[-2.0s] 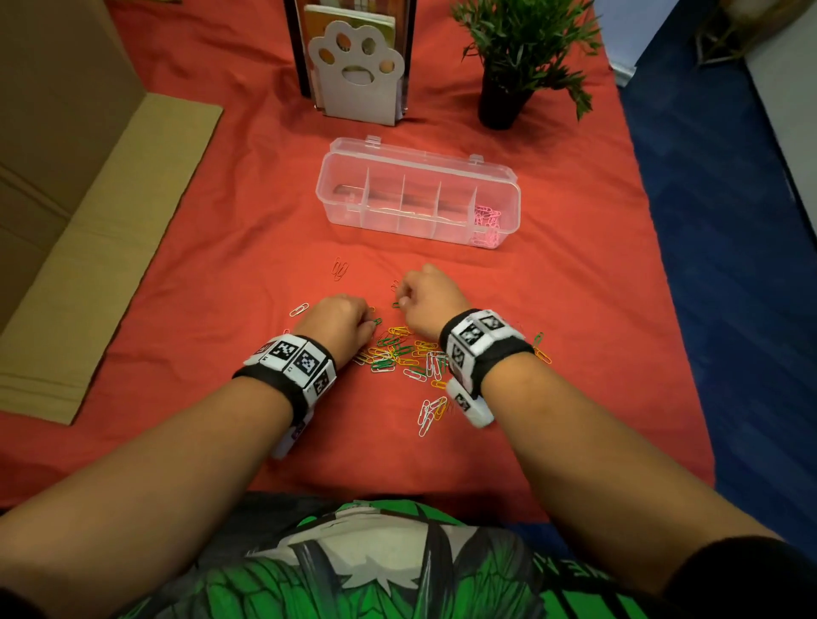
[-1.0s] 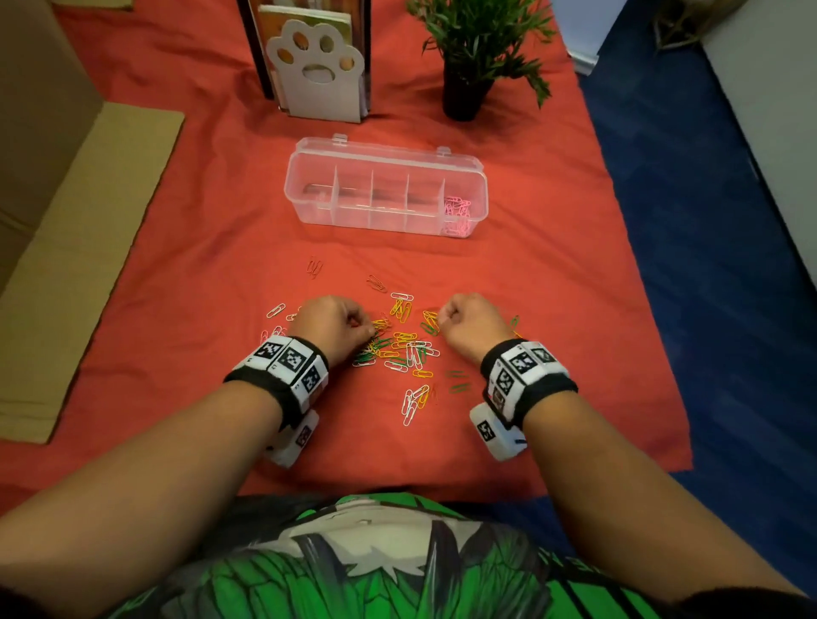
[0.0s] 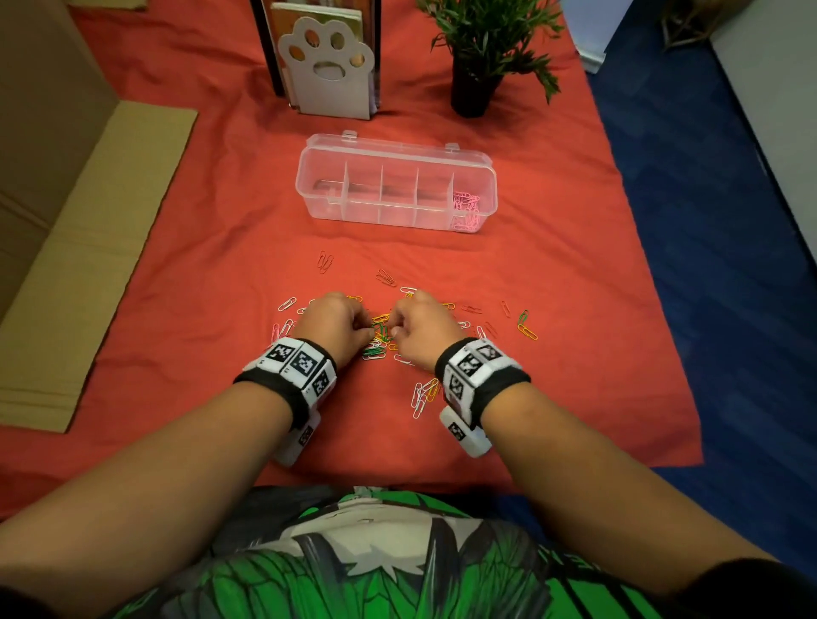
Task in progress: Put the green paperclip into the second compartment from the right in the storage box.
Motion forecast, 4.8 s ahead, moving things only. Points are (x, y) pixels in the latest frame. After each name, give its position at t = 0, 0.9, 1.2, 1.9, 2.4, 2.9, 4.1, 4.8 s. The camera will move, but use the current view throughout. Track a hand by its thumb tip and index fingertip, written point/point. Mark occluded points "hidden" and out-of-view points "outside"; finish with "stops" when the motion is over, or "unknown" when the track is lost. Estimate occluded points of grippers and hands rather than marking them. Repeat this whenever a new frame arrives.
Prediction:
bunch of green paperclips: hidden (353, 297) (380, 234) (440, 195) hidden hidden hidden hidden
bunch of green paperclips: hidden (441, 291) (464, 289) (488, 243) (422, 195) hidden hidden hidden
left hand: (372, 331)/(369, 325) (364, 283)/(375, 265) (385, 220)/(405, 216) (419, 159)/(420, 150) (366, 317)/(370, 311) (374, 350)/(381, 343) (343, 302)/(353, 294) (341, 306)/(350, 300)
right hand: (397, 327)/(392, 327) (449, 265)/(425, 266) (465, 274)/(446, 264) (493, 233)/(472, 221) (440, 198)/(419, 192) (437, 343)/(438, 328) (469, 313)/(461, 312) (465, 328)/(459, 324)

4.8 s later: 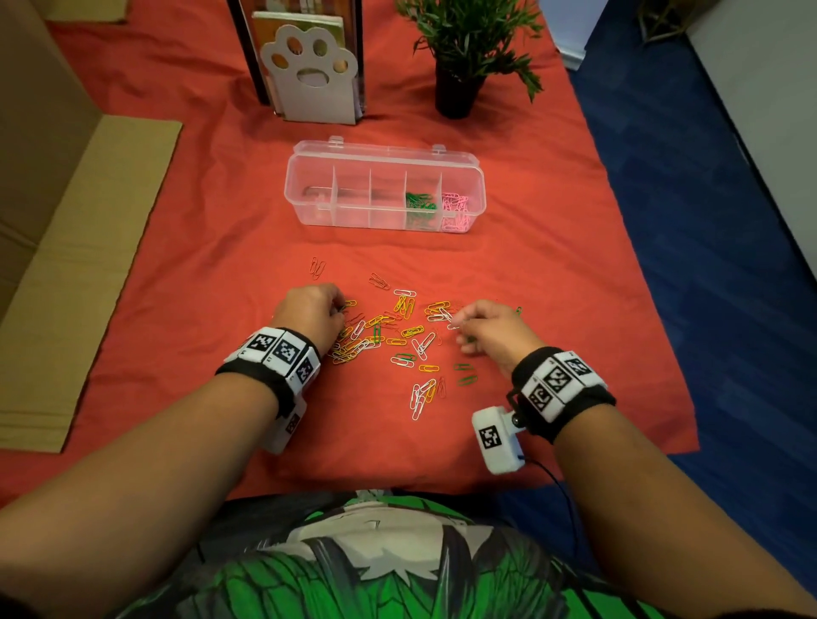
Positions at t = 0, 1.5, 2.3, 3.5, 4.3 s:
bunch of green paperclips: hidden hidden (478, 339) (520, 319) (497, 303)
left hand: (336, 311)/(344, 305) (321, 309)/(332, 305) (329, 315)/(333, 309) (369, 320)/(361, 322) (398, 319)/(400, 326)
right hand: (460, 328)/(454, 324) (472, 336)/(471, 337) (463, 329)/(463, 325) (512, 303)/(506, 301) (501, 298)/(491, 303)

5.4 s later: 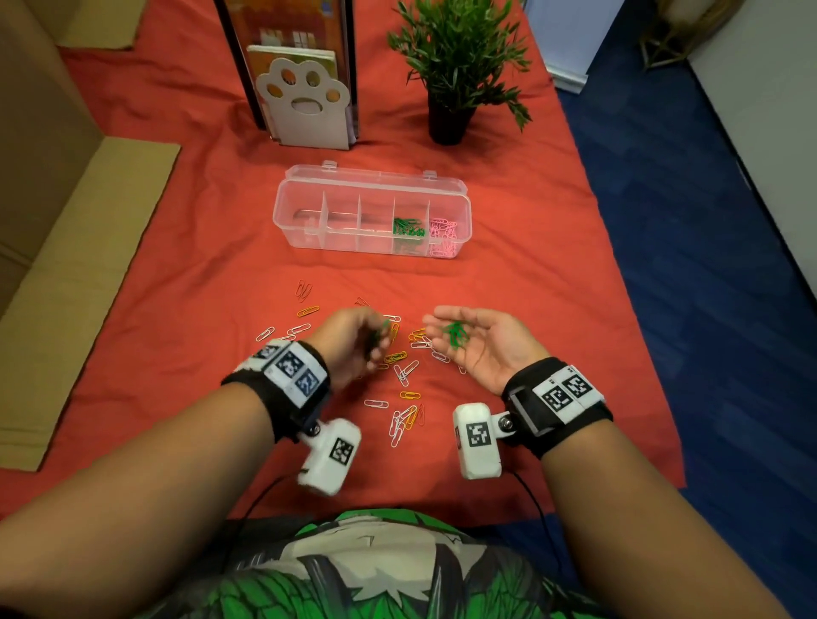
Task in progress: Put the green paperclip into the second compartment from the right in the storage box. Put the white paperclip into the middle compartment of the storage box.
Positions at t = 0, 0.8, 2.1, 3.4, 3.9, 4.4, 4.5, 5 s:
bunch of green paperclips: (456, 333) (463, 232) hidden hidden hidden hidden hidden hidden
left hand: (383, 327)/(387, 333) (375, 235)/(380, 223) (367, 380)/(366, 376) (398, 376)/(394, 368) (396, 369)/(396, 364) (403, 346)/(403, 356) (407, 360)/(408, 356) (402, 350)/(404, 349)
right hand: (458, 315)/(434, 313) (477, 233)/(452, 222) (412, 388)/(415, 382) (454, 356)/(452, 354) (439, 369)/(442, 356) (450, 338)/(447, 338) (450, 347)/(446, 350) (442, 342)/(441, 337)

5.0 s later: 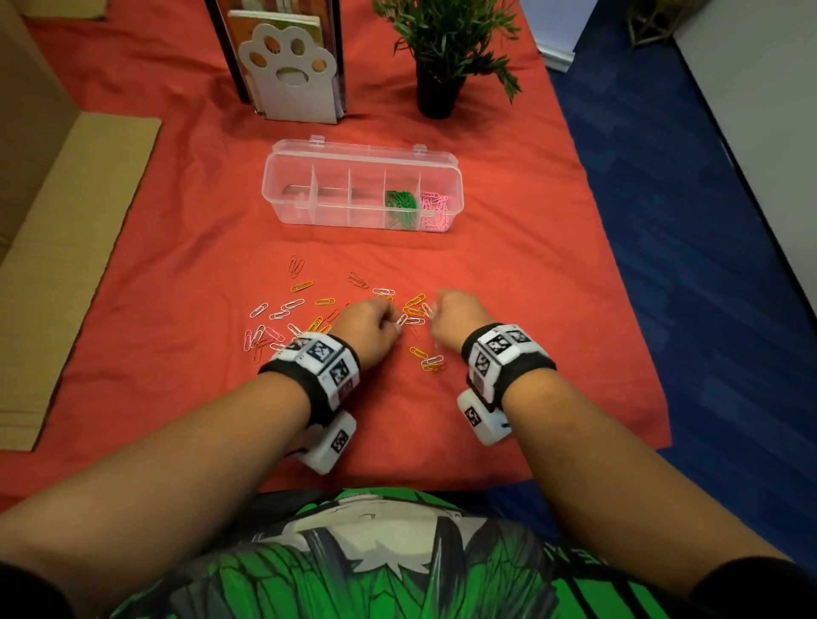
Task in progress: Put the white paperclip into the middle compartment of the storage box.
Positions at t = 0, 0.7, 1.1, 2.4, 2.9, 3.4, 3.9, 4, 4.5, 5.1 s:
bunch of white paperclips: hidden hidden hidden hidden (365, 317) hidden hidden hidden hidden (318, 322)
left hand: (397, 322)/(399, 321) (420, 319)/(405, 321) (397, 329)/(412, 326) (407, 326)/(398, 323) (366, 296)/(381, 301) (396, 313)/(398, 321) (410, 351)/(422, 342) (418, 351)/(426, 342) (406, 329)/(405, 333) (323, 301)/(336, 298)
right hand: (436, 314)/(435, 310) (466, 323)/(461, 325) (465, 335)/(467, 316) (467, 327)/(459, 327) (449, 336)/(438, 336) (452, 346)/(441, 349) (471, 351)/(471, 348) (449, 346)/(462, 354) (456, 351)/(460, 331) (456, 345)/(474, 342)

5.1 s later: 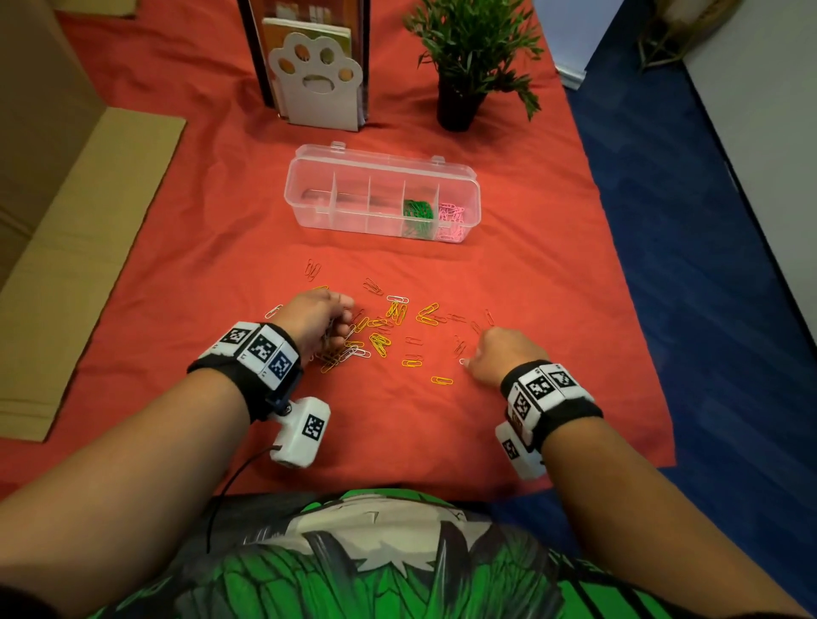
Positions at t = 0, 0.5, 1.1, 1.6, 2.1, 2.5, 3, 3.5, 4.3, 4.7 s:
clear plastic storage box: (383, 195) (383, 195) (383, 195) (383, 195) (383, 195) (383, 195) (383, 195) (383, 195) (383, 195) (405, 202)
bunch of white paperclips: (334, 327) hidden hidden hidden hidden hidden (307, 297) (371, 197) (376, 207) hidden
bunch of white paperclips: hidden hidden hidden (431, 282) (435, 279) hidden hidden hidden hidden (393, 220)
left hand: (340, 306)/(354, 304) (323, 281)/(326, 287) (307, 313)/(306, 301) (298, 301)/(299, 302) (290, 281)/(302, 278) (311, 306)/(305, 306) (311, 278)/(327, 270) (377, 178)/(381, 177) (247, 295)/(257, 282) (274, 305)/(278, 300)
right hand: (468, 356)/(485, 353) (442, 350)/(438, 341) (407, 301)/(406, 306) (424, 274)/(416, 272) (423, 269)/(407, 265) (415, 290)/(411, 293) (402, 292)/(390, 281) (415, 279)/(420, 277) (391, 189)/(384, 180) (405, 222)/(388, 213)

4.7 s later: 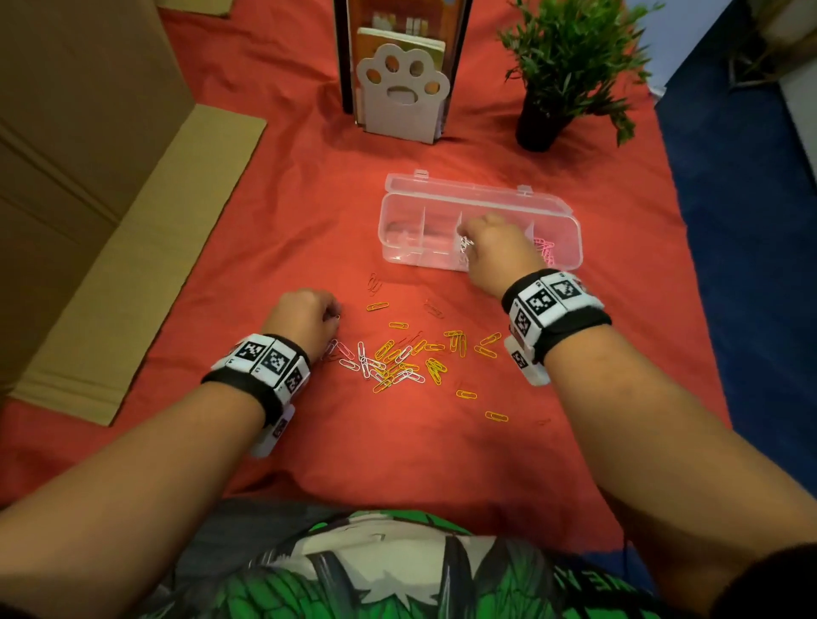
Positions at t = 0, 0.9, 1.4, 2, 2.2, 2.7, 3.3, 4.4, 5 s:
bunch of white paperclips: hidden hidden hidden hidden (424, 344) (395, 346) (393, 385) hidden hidden
bunch of white paperclips: hidden hidden hidden hidden (499, 357) (527, 370) hidden hidden hidden
left hand: (335, 319)/(338, 313) (381, 359)/(377, 357) (378, 323)/(402, 327) (416, 350)/(404, 346) (416, 343)/(406, 348) (389, 342)/(409, 333) (393, 388)/(393, 380) (451, 371)/(440, 378) (447, 381)/(435, 369)
right hand: (480, 250)/(461, 237) (456, 365)/(446, 357) (470, 353)/(464, 353) (460, 349)/(457, 344) (498, 345)/(490, 343) (517, 357)/(511, 344) (493, 367)/(487, 360) (495, 337)/(498, 323) (484, 344)/(486, 346)

